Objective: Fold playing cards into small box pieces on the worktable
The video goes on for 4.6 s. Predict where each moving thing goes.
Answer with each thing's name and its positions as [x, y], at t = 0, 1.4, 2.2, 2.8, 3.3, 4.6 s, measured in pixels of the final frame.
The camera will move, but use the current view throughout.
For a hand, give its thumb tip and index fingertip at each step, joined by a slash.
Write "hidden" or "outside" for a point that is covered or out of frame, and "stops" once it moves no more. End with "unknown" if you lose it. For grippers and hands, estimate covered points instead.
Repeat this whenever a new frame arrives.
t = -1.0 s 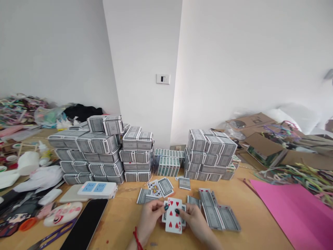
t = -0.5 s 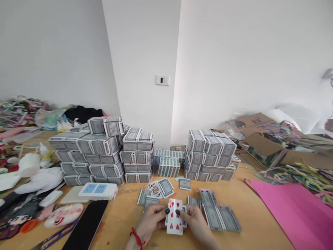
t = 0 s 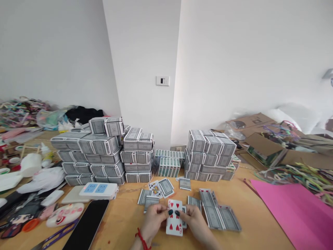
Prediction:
six of hearts playing card: [175, 217] [173, 218] [175, 212] [176, 210] [176, 211] [178, 208]
right hand: [178, 212]/[180, 220] [176, 213]/[179, 222] [179, 208]/[180, 217] [180, 206]/[182, 215] [179, 206]/[182, 215] [181, 205]/[181, 211]

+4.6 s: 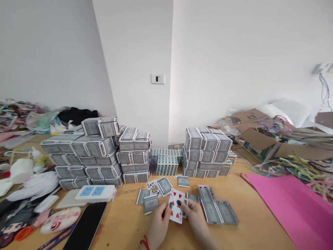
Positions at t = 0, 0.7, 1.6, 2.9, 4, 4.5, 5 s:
six of hearts playing card: [176, 206] [174, 212] [174, 215] [174, 209] [177, 214] [175, 211] [174, 210]
left hand: [171, 206]/[168, 218] [171, 205]/[169, 218] [170, 203]/[167, 215] [167, 210]/[168, 215] [171, 214]/[173, 220] [169, 210]/[170, 216] [169, 211]/[170, 215]
right hand: [180, 203]/[180, 209] [178, 207]/[180, 215] [177, 210]/[181, 219] [181, 202]/[176, 203] [180, 201]/[177, 204] [179, 203]/[176, 207] [177, 204]/[174, 209]

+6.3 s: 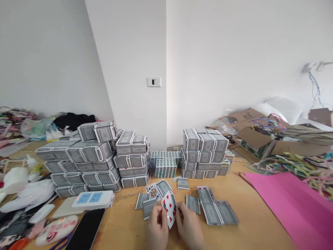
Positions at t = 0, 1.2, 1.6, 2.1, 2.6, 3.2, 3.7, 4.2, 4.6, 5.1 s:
six of hearts playing card: [169, 210] [169, 211] [170, 213] [167, 218] [164, 215] [163, 217] stops
left hand: [164, 210]/[164, 217] [162, 207]/[161, 215] [164, 208]/[162, 215] [176, 214]/[174, 207] [173, 210]/[171, 209] [171, 209]/[167, 212] [172, 209]/[169, 210] [170, 208]/[168, 208] [170, 208]/[168, 211] [171, 207]/[171, 209]
right hand: [176, 209]/[175, 215] [176, 214]/[175, 216] [174, 216]/[176, 219] [170, 219]/[176, 223] [168, 220]/[172, 224] [167, 221]/[172, 227] [167, 220]/[173, 228] [167, 216]/[171, 231] [165, 222]/[169, 241] unknown

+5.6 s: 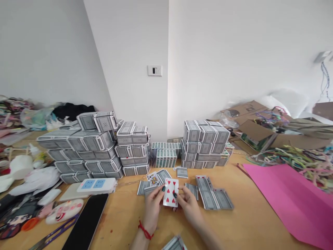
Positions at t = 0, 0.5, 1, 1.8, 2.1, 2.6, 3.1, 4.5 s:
six of hearts playing card: [171, 192] [173, 195] [170, 198] [171, 200] [171, 201] [171, 202] [172, 204] [174, 203]
left hand: [164, 191]/[166, 185] [167, 193]/[168, 192] [166, 192]/[165, 195] [167, 194]/[169, 190] [167, 194]/[169, 191] [167, 192]/[167, 193] [168, 193]/[169, 201] [170, 195]/[170, 208]
right hand: [176, 194]/[174, 191] [178, 191]/[175, 191] [175, 195]/[176, 198] [177, 192]/[173, 196] [177, 192]/[172, 192] [176, 193]/[174, 198] [176, 192]/[177, 199] [177, 193]/[180, 204]

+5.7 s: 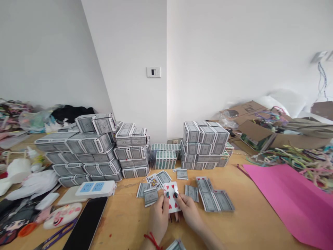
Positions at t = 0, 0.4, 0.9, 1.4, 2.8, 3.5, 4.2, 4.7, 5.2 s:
six of hearts playing card: [172, 197] [172, 197] [171, 196] [171, 195] [172, 199] [174, 207] [174, 207] [172, 206] [174, 202]
right hand: [177, 194]/[174, 210] [176, 195]/[177, 211] [174, 195]/[177, 209] [174, 195]/[175, 209] [175, 197]/[174, 208] [176, 197]/[179, 207] [177, 195]/[180, 206] [175, 196]/[178, 207] [178, 194]/[181, 205]

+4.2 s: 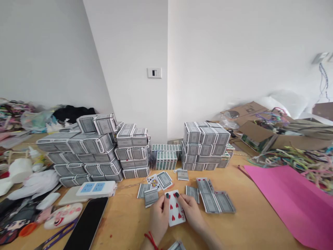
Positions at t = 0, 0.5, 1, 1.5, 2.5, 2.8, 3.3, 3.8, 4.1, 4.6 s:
six of hearts playing card: [175, 208] [173, 207] [174, 203] [172, 200] [172, 196] [173, 198] [173, 200] [172, 206] [173, 210] [172, 211]
left hand: [170, 197]/[169, 209] [167, 198]/[167, 206] [169, 198]/[170, 203] [169, 197]/[169, 199] [166, 197]/[169, 200] [170, 198]/[171, 201] [169, 197]/[169, 205] [168, 196]/[168, 206] stops
right hand: [178, 196]/[180, 207] [176, 197]/[179, 208] [178, 195]/[181, 206] [177, 195]/[176, 206] [175, 196]/[174, 210] [176, 198]/[171, 213] [174, 200]/[173, 209] [175, 198]/[175, 212] [176, 198]/[175, 208] [175, 198]/[177, 213]

